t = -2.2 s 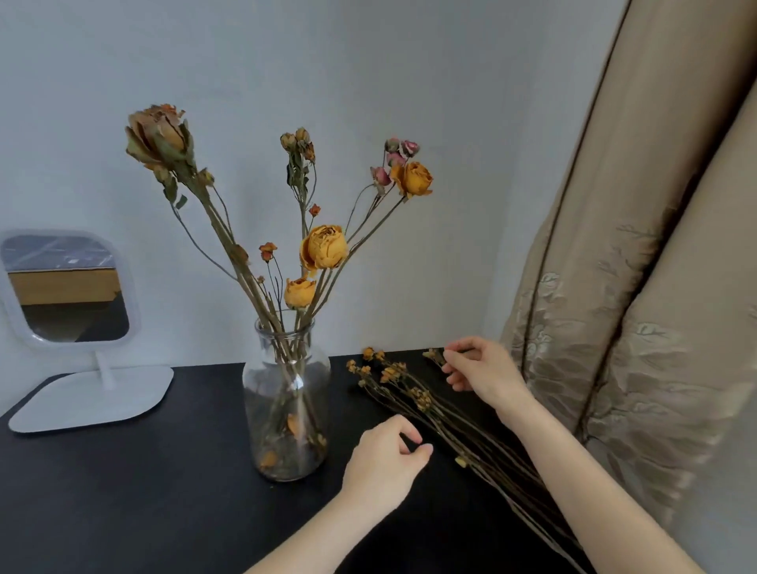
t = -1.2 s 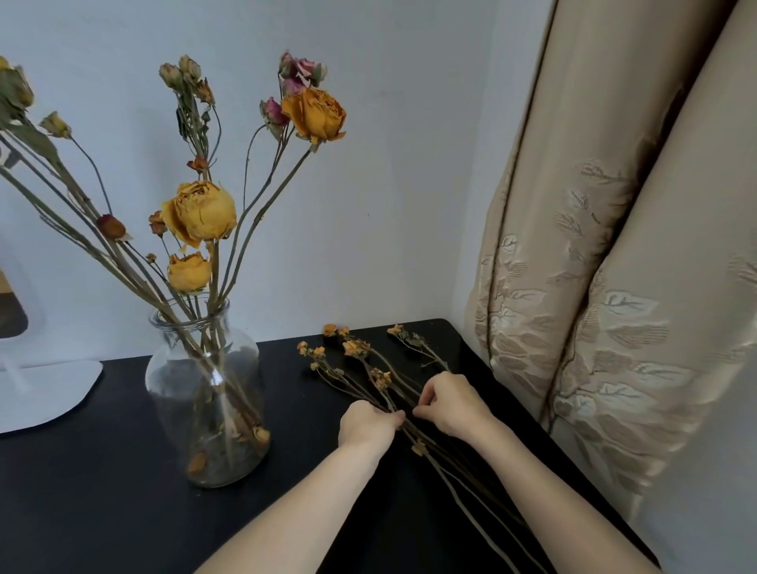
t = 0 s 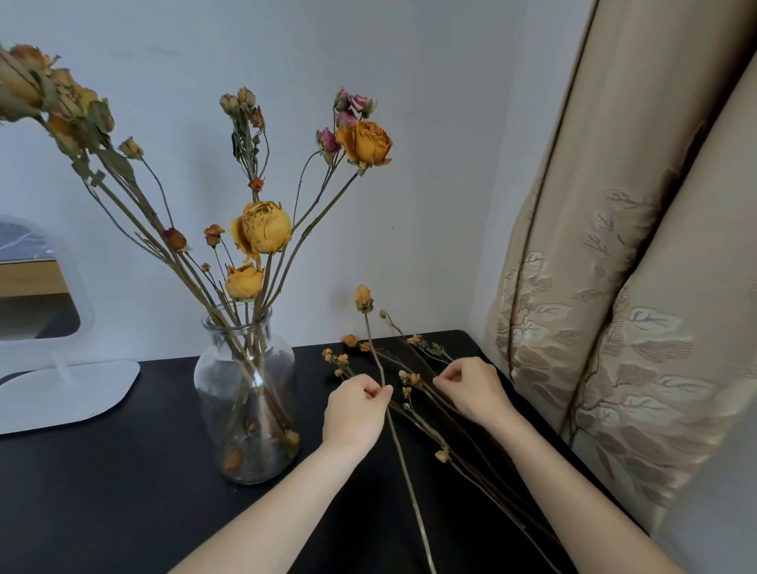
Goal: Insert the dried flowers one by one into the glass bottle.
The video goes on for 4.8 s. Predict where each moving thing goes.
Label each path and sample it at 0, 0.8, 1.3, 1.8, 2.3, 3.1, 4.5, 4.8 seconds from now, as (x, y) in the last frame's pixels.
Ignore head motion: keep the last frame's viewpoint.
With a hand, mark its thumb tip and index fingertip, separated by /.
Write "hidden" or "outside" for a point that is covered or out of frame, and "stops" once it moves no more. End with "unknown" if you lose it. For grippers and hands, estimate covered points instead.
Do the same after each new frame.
long-stemmed dried orange rose: (392, 426) (355, 412) (100, 155) outside outside (211, 234) (160, 288) (160, 288)
thin forked stem with one orange bud: (440, 383) (433, 254) (377, 162) (275, 124) (281, 143) (278, 175) (280, 168) (290, 165)
left hand: (388, 381)/(388, 394) (380, 364)/(374, 385) (197, 181)/(200, 209) (112, 32)/(129, 62) (127, 39)/(135, 56) (231, 241)/(232, 260) (209, 351)/(169, 313) (249, 350)/(238, 297)
right hand: (433, 376)/(433, 382) (433, 255)/(418, 257) (372, 165)/(352, 172) (271, 132)/(249, 138) (280, 156)/(258, 159) (275, 189)/(259, 196) (275, 193)/(260, 199) (285, 191)/(268, 199)

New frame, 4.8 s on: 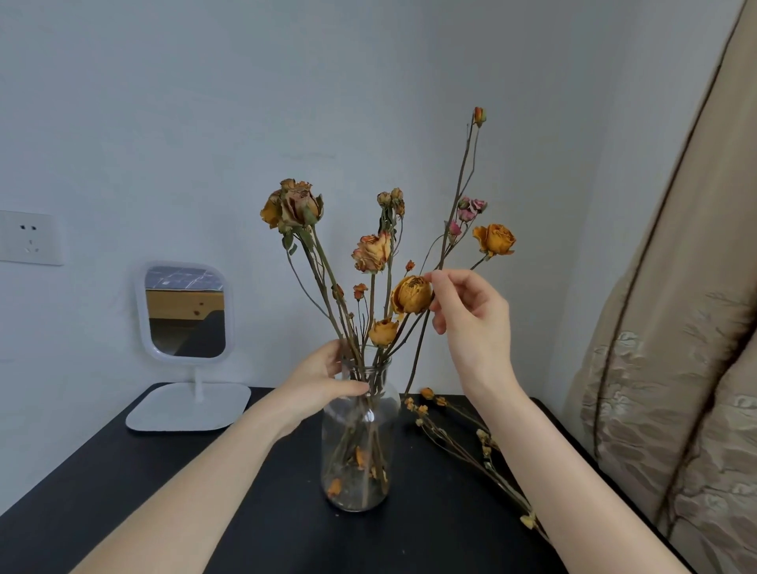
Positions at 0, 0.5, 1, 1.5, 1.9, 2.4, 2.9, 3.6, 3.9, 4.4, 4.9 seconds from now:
clear glass bottle: (358, 443) (362, 442) (378, 440) (368, 435) (370, 435) (370, 438) stops
thin forked stem with one orange bud: (444, 254) (456, 255) (473, 269) (491, 272) (488, 264) (454, 280) (410, 332) (398, 340) (390, 353) (391, 344) hidden
left hand: (372, 388)/(361, 342) (390, 386)/(370, 357) (393, 370)/(342, 353) (393, 381)/(375, 355) (395, 377)/(368, 353) (397, 376)/(358, 355) (399, 371)/(354, 352) (397, 375)/(371, 349) stops
right hand: (437, 271)/(424, 276) (448, 271)/(437, 278) (464, 286)/(451, 289) (470, 289)/(459, 292) (465, 285)/(455, 288) (442, 288)/(436, 296) (405, 329)/(402, 341) (396, 323)/(395, 328) (388, 340)/(387, 347) (394, 321)/(390, 321) (408, 335)/(402, 338)

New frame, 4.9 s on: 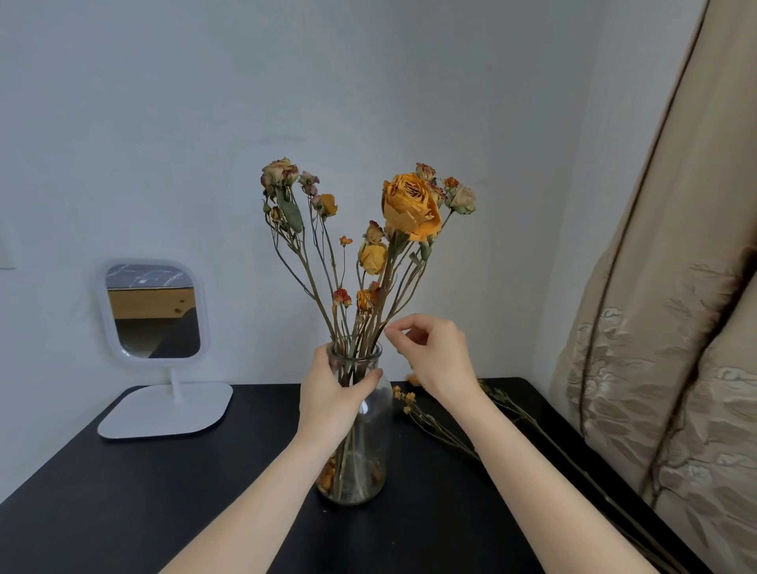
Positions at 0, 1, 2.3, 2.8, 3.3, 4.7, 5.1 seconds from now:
long leafy stem with several small roses: (464, 447) (464, 447) (534, 457) (540, 433) (476, 394) (247, 274) (251, 287)
short dried stem with tiny bud: hidden (548, 474) (540, 437) (541, 400) (487, 343) (366, 313) (356, 312)
left hand: (383, 368)/(353, 342) (491, 470)/(494, 495) (495, 434)/(502, 440) (511, 396)/(518, 405) (432, 389)/(440, 399) (265, 297)/(273, 304) (275, 310)/(282, 316)
right hand: (389, 324)/(383, 328) (529, 453)/(532, 458) (524, 423)/(525, 437) (529, 375)/(524, 382) (486, 321)/(474, 323) (363, 308)/(362, 299) (354, 285)/(360, 293)

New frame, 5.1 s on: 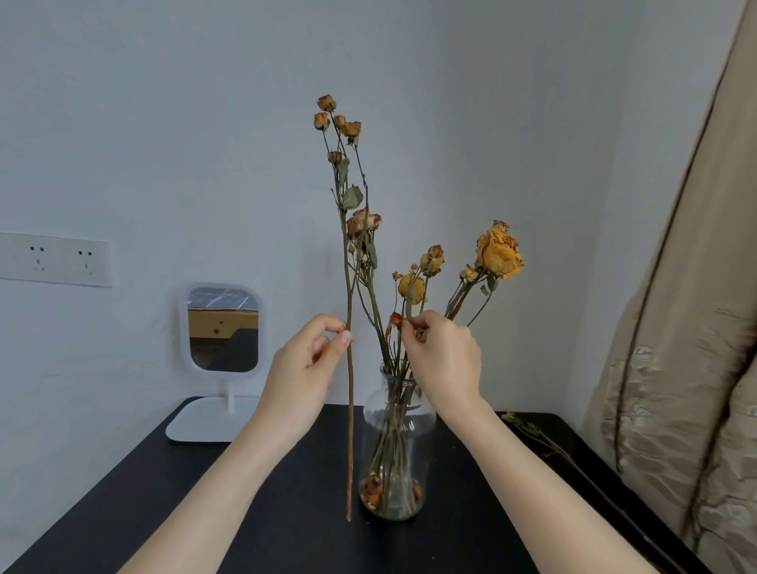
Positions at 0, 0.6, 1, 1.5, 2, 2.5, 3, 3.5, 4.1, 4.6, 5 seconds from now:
clear glass bottle: (396, 450) (396, 450) (396, 450) (394, 448) (404, 447) (408, 447) (416, 447) stops
long leafy stem with several small roses: (349, 311) (342, 321) (339, 322) (333, 337) (314, 335) (320, 339) (313, 283) (314, 192) (350, 196) (384, 235) (389, 249)
short dried stem with tiny bud: (408, 337) (405, 361) (404, 373) hidden hidden hidden hidden hidden hidden hidden hidden
left hand: (348, 331)/(355, 336) (342, 340)/(348, 343) (339, 340)/(345, 344) (332, 350)/(338, 352) (315, 345)/(321, 347) (320, 347)/(329, 350) (318, 305)/(329, 309) (326, 224)/(336, 228) (355, 225)/(366, 226) (392, 268)/(395, 276) (394, 261)/(392, 266)
right hand: (407, 314)/(410, 321) (397, 315)/(403, 327) (396, 327)/(400, 328) (390, 400)/(427, 380) (392, 389)/(410, 374) (389, 390)/(414, 368) (404, 396)/(412, 374) stops

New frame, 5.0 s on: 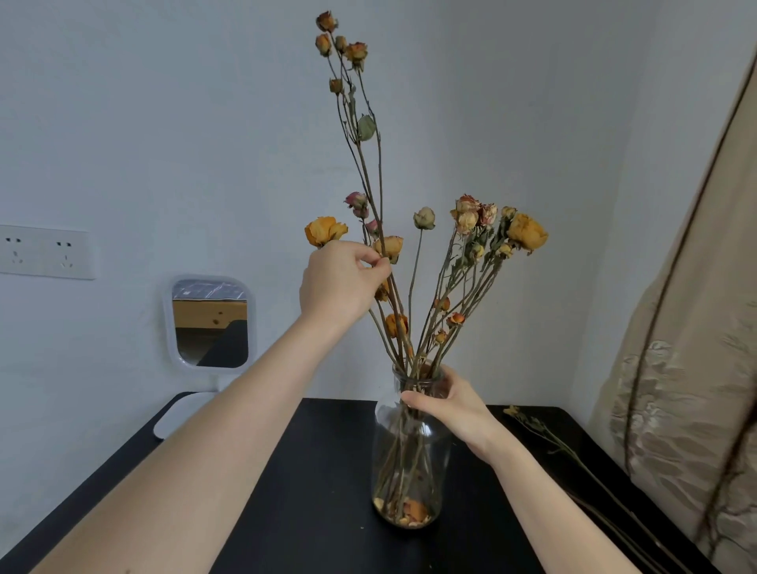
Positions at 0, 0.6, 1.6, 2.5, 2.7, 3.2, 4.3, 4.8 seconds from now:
clear glass bottle: (412, 453) (412, 452) (412, 453) (411, 454) (410, 454) (396, 456) (392, 447) (392, 447)
long leafy stem with several small roses: (381, 237) (400, 244) (394, 318) (399, 332) (400, 333) (380, 329) (363, 320) (363, 320)
left hand: (387, 249)/(384, 255) (404, 261)/(403, 274) (386, 273)/(391, 291) (400, 287)/(390, 293) (398, 287)/(396, 308) (376, 284)/(381, 290) (393, 428)/(413, 444) (623, 573)/outside
right hand: (398, 394)/(408, 368) (396, 394)/(409, 368) (397, 395)/(407, 369) (397, 393)/(408, 370) (395, 392)/(409, 370) (371, 390)/(408, 364) (388, 417)/(420, 369) (610, 519)/(610, 515)

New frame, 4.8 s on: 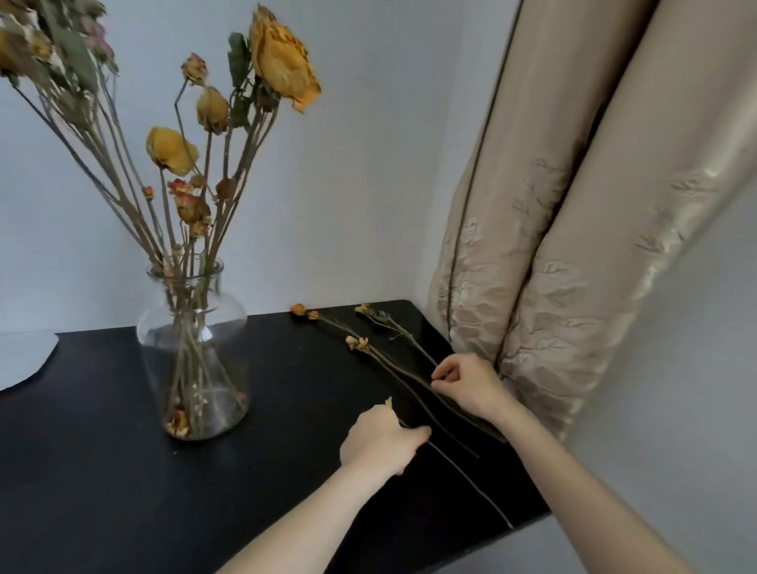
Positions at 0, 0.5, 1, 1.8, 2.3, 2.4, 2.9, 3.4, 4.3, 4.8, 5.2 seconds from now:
clear glass bottle: (195, 357) (195, 357) (195, 357) (195, 357) (195, 357) (195, 357) (195, 357) (195, 357) (201, 371) stops
short curved stem with pale yellow flower: (447, 459) (433, 464) (358, 434) (44, 152) (62, 118) (90, 138) (153, 243) (152, 280) hidden hidden hidden
dried stem with yellow bud cluster: (413, 393) (419, 390) (417, 367) (282, 180) (274, 181) (269, 186) (263, 189) (264, 179) (236, 145) (190, 204) (176, 219)
left hand: (431, 423)/(414, 439) (415, 416)/(400, 407) (378, 386)/(374, 404) (109, 151)/(104, 146) (118, 107)/(113, 99) (138, 125)/(135, 118) (178, 224)/(175, 224) (182, 280)/(175, 271) (229, 296)/(189, 269) stops
right hand: (430, 383)/(430, 380) (408, 391)/(417, 395) (402, 360)/(404, 367) (281, 216)/(266, 223) (276, 215)/(259, 224) (272, 219)/(255, 229) (264, 224)/(248, 234) (261, 219)/(247, 227) (228, 187)/(217, 183) (190, 224)/(194, 224) (181, 177)/(201, 188)

